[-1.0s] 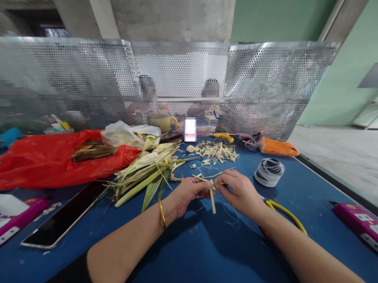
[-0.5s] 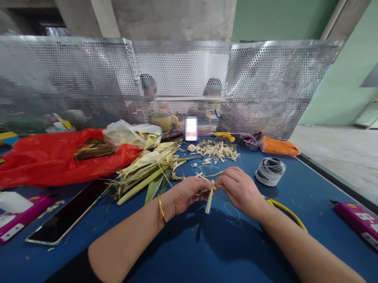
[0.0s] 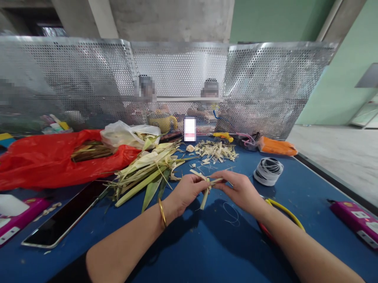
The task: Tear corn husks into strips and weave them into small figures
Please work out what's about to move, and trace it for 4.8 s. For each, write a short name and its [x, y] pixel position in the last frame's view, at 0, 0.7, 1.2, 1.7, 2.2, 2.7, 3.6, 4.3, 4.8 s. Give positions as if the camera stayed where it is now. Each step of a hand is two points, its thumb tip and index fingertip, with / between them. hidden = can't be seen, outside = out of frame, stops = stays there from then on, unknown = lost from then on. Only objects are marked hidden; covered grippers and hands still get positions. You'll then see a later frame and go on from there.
thin white thread: [230, 213] [230, 213] [229, 212] [225, 200] hidden hidden [223, 195] [219, 189] [217, 185]
left hand: [211, 184]/[212, 189] [213, 186]/[212, 191] [207, 182]/[204, 188] [208, 180]/[209, 184] [214, 186]/[218, 185] [214, 185]/[217, 184] [210, 184]/[212, 185] [215, 188]/[219, 187] [209, 180]/[208, 183]
right hand: [215, 184]/[211, 182] [215, 183]/[212, 187] [231, 199]/[226, 201] [223, 186]/[224, 189] [220, 180]/[219, 177] [220, 179]/[219, 176] [223, 177]/[222, 174] [221, 177]/[220, 176] [222, 185]/[223, 191]

